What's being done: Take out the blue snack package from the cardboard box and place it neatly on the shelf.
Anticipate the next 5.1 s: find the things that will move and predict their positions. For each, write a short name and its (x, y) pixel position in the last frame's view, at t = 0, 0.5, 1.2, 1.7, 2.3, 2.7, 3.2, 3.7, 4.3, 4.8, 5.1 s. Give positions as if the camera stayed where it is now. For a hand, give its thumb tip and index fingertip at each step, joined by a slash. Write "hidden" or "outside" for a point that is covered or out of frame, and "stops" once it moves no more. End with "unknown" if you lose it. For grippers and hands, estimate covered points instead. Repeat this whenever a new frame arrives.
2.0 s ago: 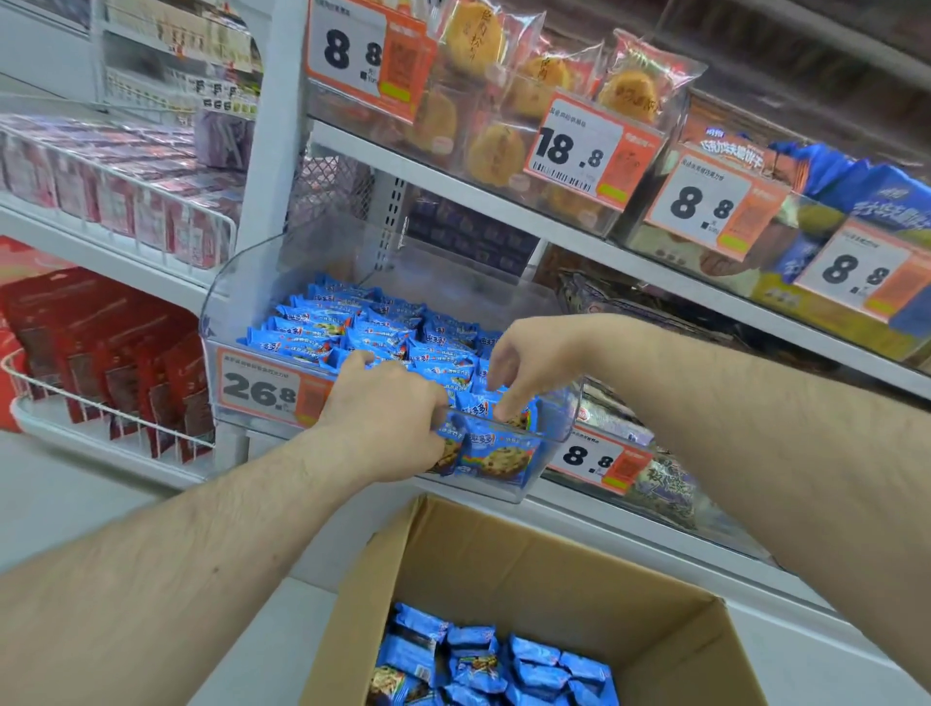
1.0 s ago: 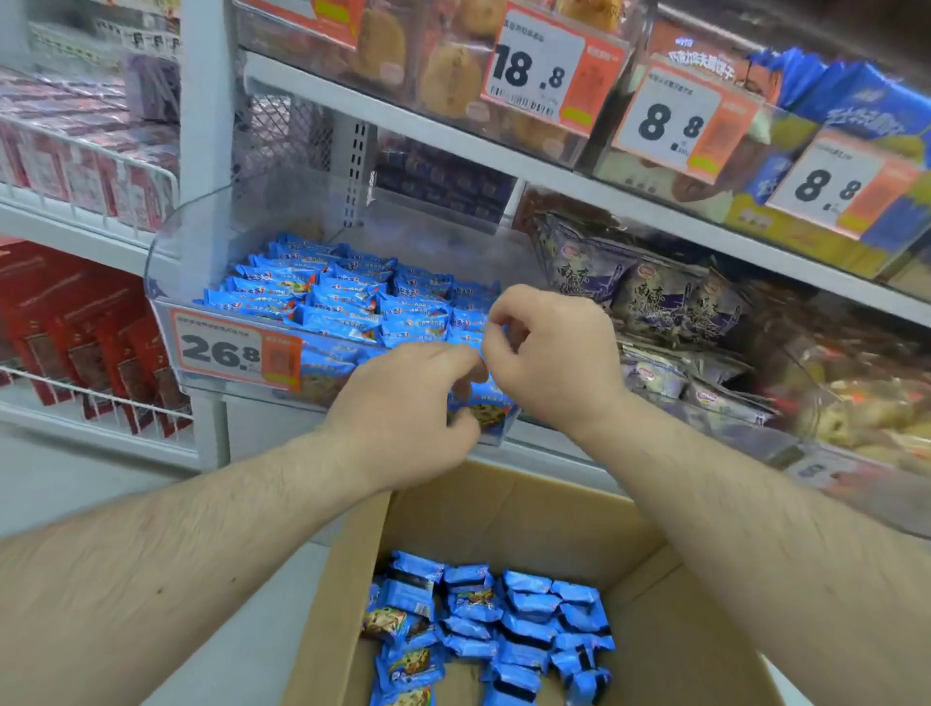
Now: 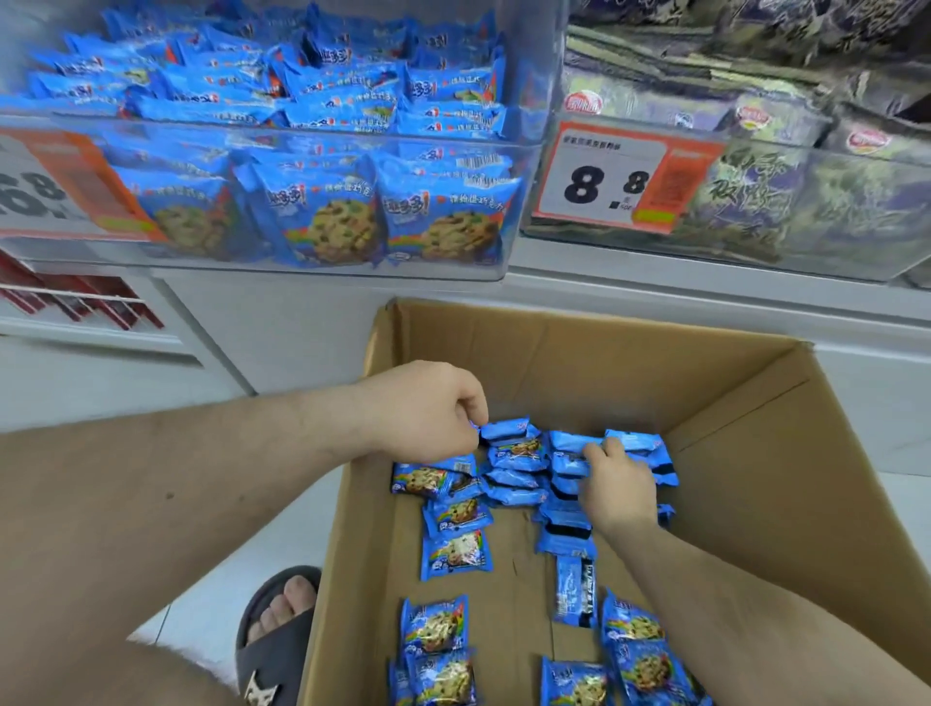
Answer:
blue cookie packet: hidden (524, 470) (485, 452) (477, 444) (452, 316) hidden hidden hidden hidden hidden hidden
blue cookie packet: hidden hidden hidden (599, 448) (507, 298) (228, 100) outside outside outside outside outside
left hand: (465, 423)/(490, 423) (533, 454)/(532, 441) (477, 466)/(500, 426) (464, 454)/(504, 412) (491, 357)/(481, 249) (225, 211)/(200, 20) outside outside outside/(16, 15) outside (309, 157)/(322, 106)
right hand: (593, 482)/(592, 460) (537, 487)/(541, 454) (593, 514)/(587, 482) (628, 470)/(640, 446) (547, 366)/(568, 319) (235, 192)/(295, 22) outside outside outside outside outside/(365, 25)

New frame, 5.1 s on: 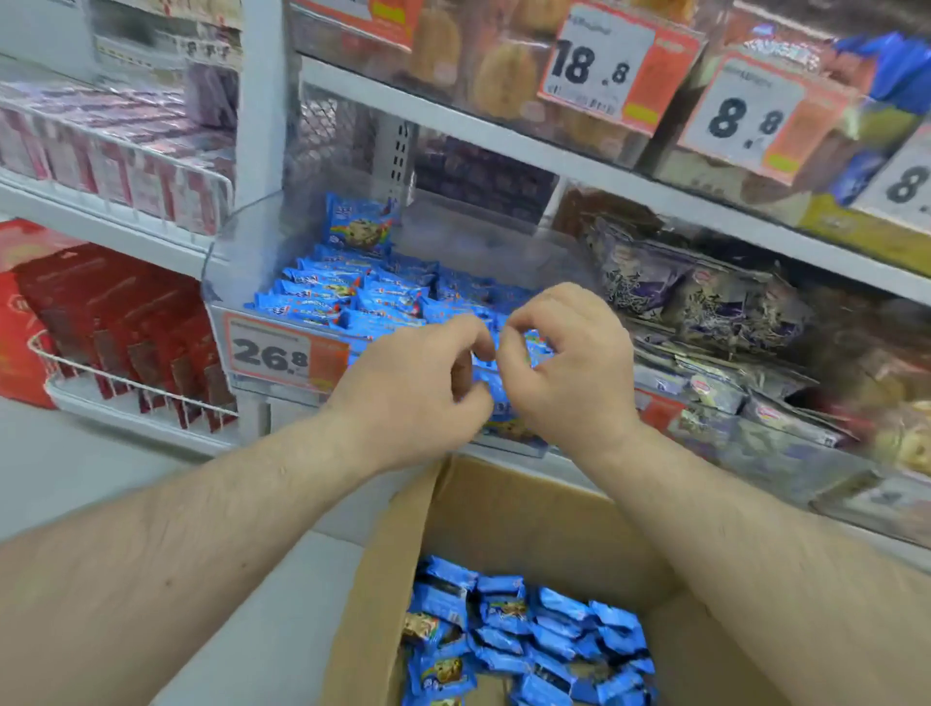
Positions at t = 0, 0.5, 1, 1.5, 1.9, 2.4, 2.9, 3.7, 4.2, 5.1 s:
blue cookie packet: hidden hidden hidden (534, 560) (519, 605) (503, 604) (487, 515) (450, 444) hidden hidden
blue cookie packet: outside outside outside outside outside outside (575, 592) (514, 464) (463, 430) (357, 229)
left hand: (478, 384)/(489, 362) (503, 571)/(518, 575) (490, 587)/(504, 592) (539, 526)/(532, 559) (514, 611)/(528, 578) (498, 610)/(520, 582) (460, 526)/(489, 493) (452, 506)/(492, 429) (467, 471)/(471, 393) (343, 305)/(337, 311)
right hand: (520, 320)/(519, 334) (545, 594)/(546, 607) (540, 677)/(524, 658) (563, 589)/(570, 594) outside outside (584, 643)/(581, 564) (519, 461)/(525, 419) (472, 417)/(491, 371) (351, 244)/(371, 211)

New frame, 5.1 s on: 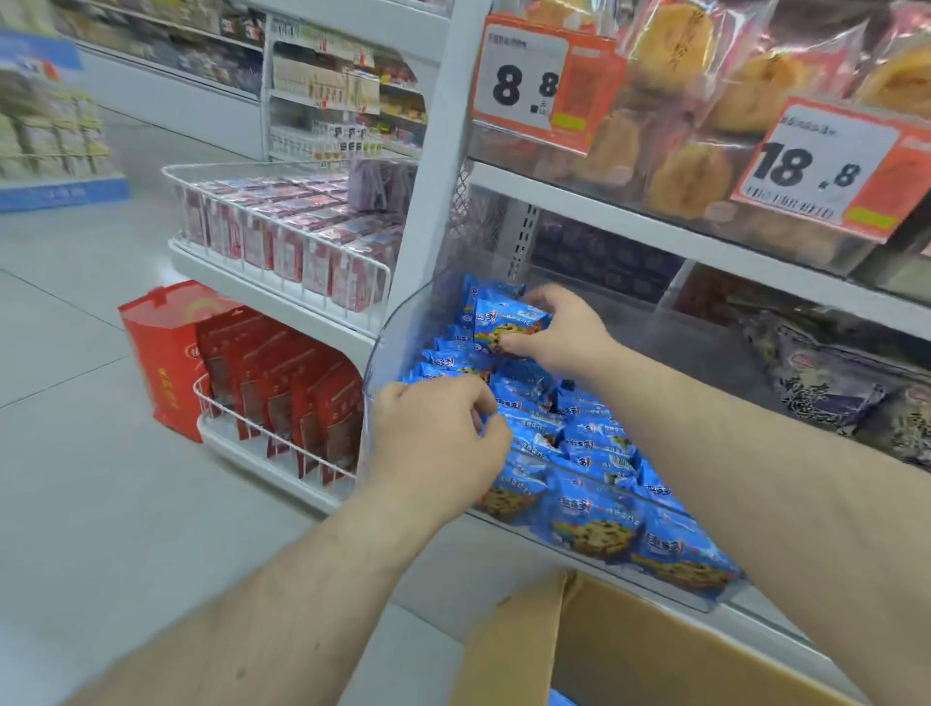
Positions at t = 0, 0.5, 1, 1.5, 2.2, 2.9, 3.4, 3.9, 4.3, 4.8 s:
blue cookie packet: (508, 322) (479, 322) stops
blue cookie packet: hidden hidden hidden hidden outside outside outside outside (604, 667) (625, 671)
left hand: (500, 410)/(493, 416) (499, 411)/(498, 417) (500, 404)/(501, 407) (580, 450)/(581, 427) outside outside/(696, 693) outside outside (616, 702)/(647, 665) outside/(672, 669)
right hand: (498, 335)/(519, 301) (469, 327)/(507, 323) (475, 345)/(511, 327) (617, 371)/(612, 384) outside outside outside outside outside outside

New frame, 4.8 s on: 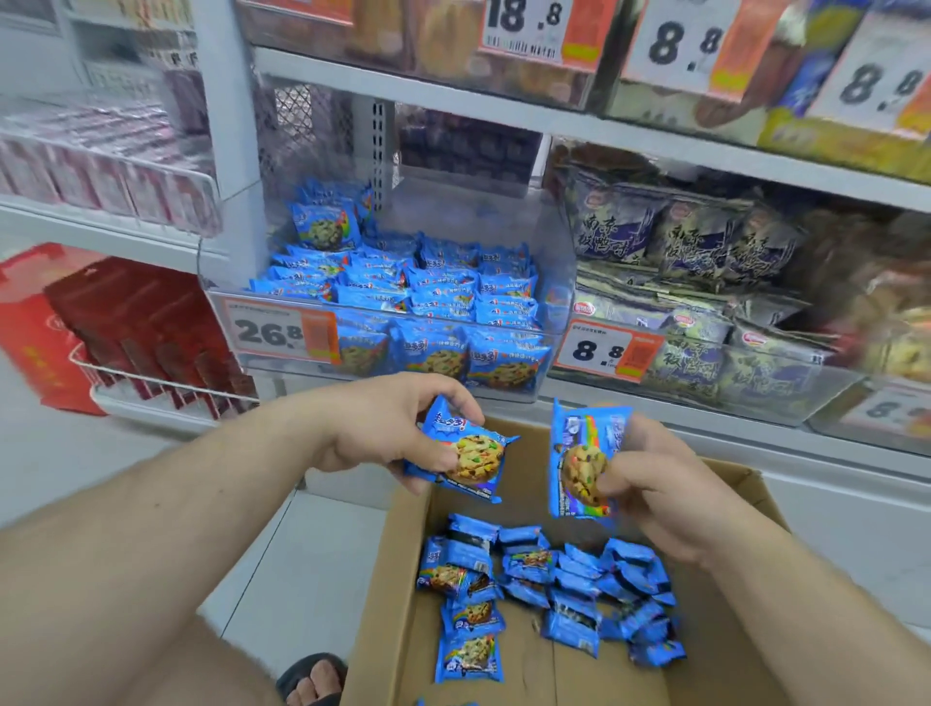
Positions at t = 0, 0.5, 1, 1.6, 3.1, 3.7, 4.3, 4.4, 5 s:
blue cookie packet: (586, 461) (479, 434) (417, 343) (332, 215) (311, 235) stops
blue cookie packet: (473, 613) (473, 613) (473, 613) (473, 613) (473, 613) (473, 613) (471, 617) (487, 619) (495, 493)
left hand: (453, 462)/(478, 428) (465, 476)/(480, 418) (413, 380)/(422, 319) (340, 281)/(334, 287) (347, 274)/(342, 260) (504, 492)/(513, 481) (485, 520)/(498, 517) (487, 521)/(500, 517) (500, 492)/(501, 473)
right hand: (605, 500)/(559, 446) (492, 454)/(465, 416) (397, 385)/(409, 318) (339, 225)/(359, 193) (363, 221)/(399, 174) (541, 471)/(553, 472) (488, 626)/(493, 640) (504, 618)/(504, 624) (523, 534)/(499, 539)

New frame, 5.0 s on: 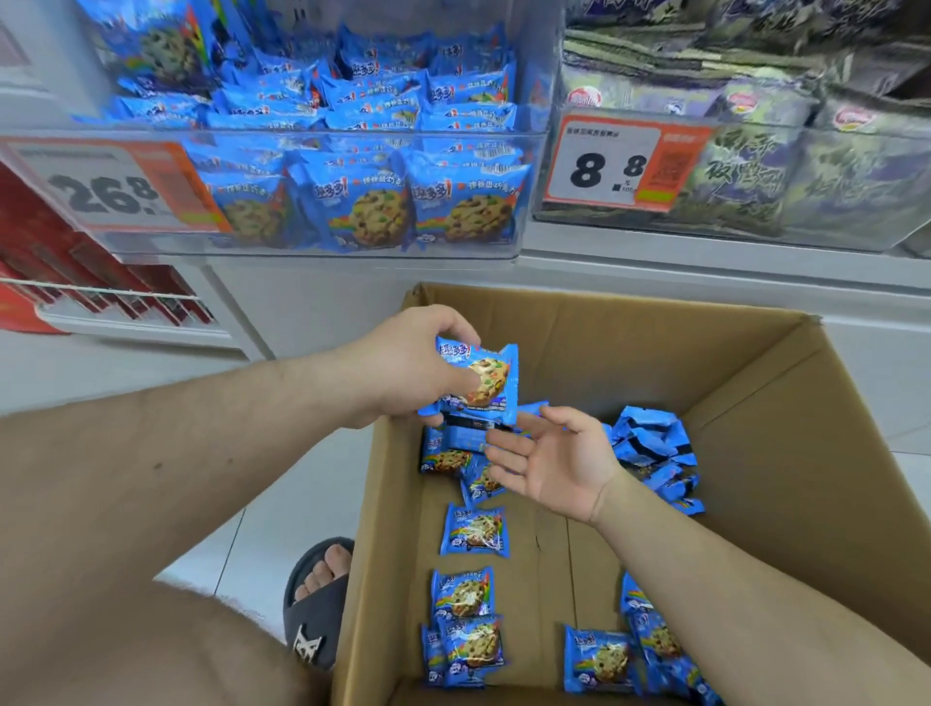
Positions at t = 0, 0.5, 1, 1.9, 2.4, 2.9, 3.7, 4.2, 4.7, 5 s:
blue cookie packet: (477, 380) (474, 380) (468, 357) hidden hidden hidden hidden hidden hidden hidden
blue cookie packet: (474, 530) (469, 531) (584, 398) (383, 209) outside (124, 44) (112, 37) (109, 44) (138, 67) (127, 45)
left hand: (484, 378)/(484, 354) (473, 373)/(488, 350) (457, 386)/(492, 328) (397, 288)/(407, 122) (215, 122)/(199, 85) (213, 128)/(203, 124) (218, 128)/(209, 77) (160, 139)/(157, 93) (172, 149)/(172, 114) (156, 129)/(154, 67)
right hand: (522, 418)/(496, 425) (486, 552)/(480, 500) (582, 431)/(596, 380) (377, 250)/(382, 113) outside (132, 66)/(133, 6) (157, 48)/outside (148, 68)/(195, 19) (140, 32)/(200, 61) (135, 44)/(231, 60)

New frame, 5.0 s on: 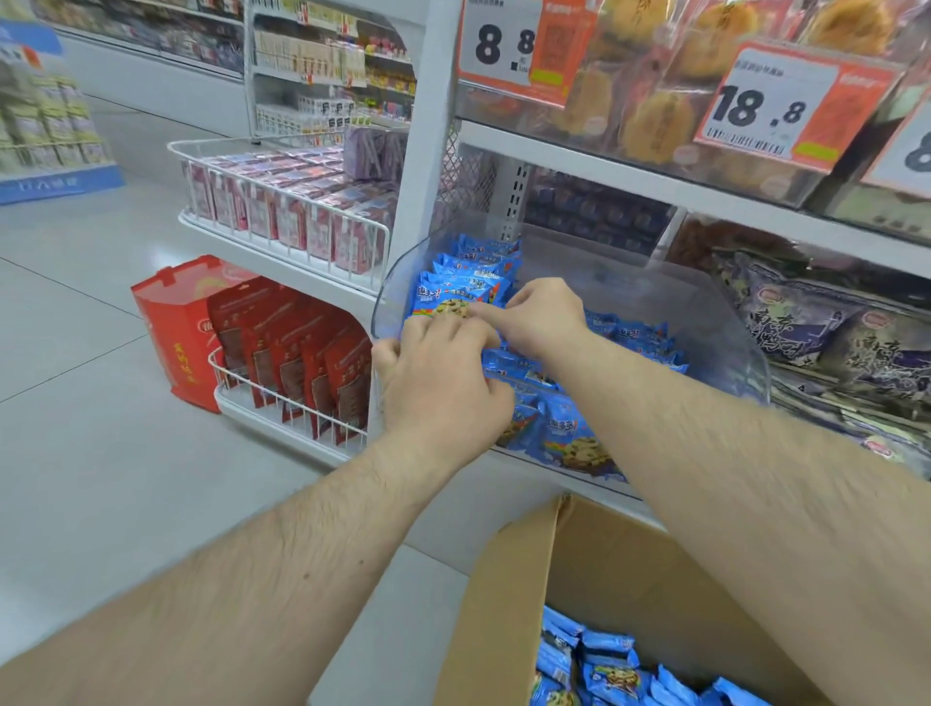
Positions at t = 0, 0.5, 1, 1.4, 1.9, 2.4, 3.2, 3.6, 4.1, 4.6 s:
blue cookie packet: hidden outside outside (620, 690) (648, 672) (634, 669) (672, 588) hidden hidden hidden
blue cookie packet: hidden hidden outside outside outside outside (785, 651) (704, 564) (602, 404) (443, 308)
left hand: (487, 372)/(495, 336) (653, 585)/(655, 568) (627, 620)/(643, 615) (654, 619)/(639, 600) (632, 681)/(654, 657) (621, 671)/(649, 658) (639, 651)/(673, 566) (642, 604)/(660, 506) (587, 456)/(558, 333) (425, 331)/(424, 329)
right hand: (465, 306)/(505, 320) (662, 525)/(671, 548) outside outside/(635, 704) outside outside (733, 647)/(733, 590) (636, 560)/(671, 471) (573, 440)/(580, 381) (435, 329)/(451, 279)

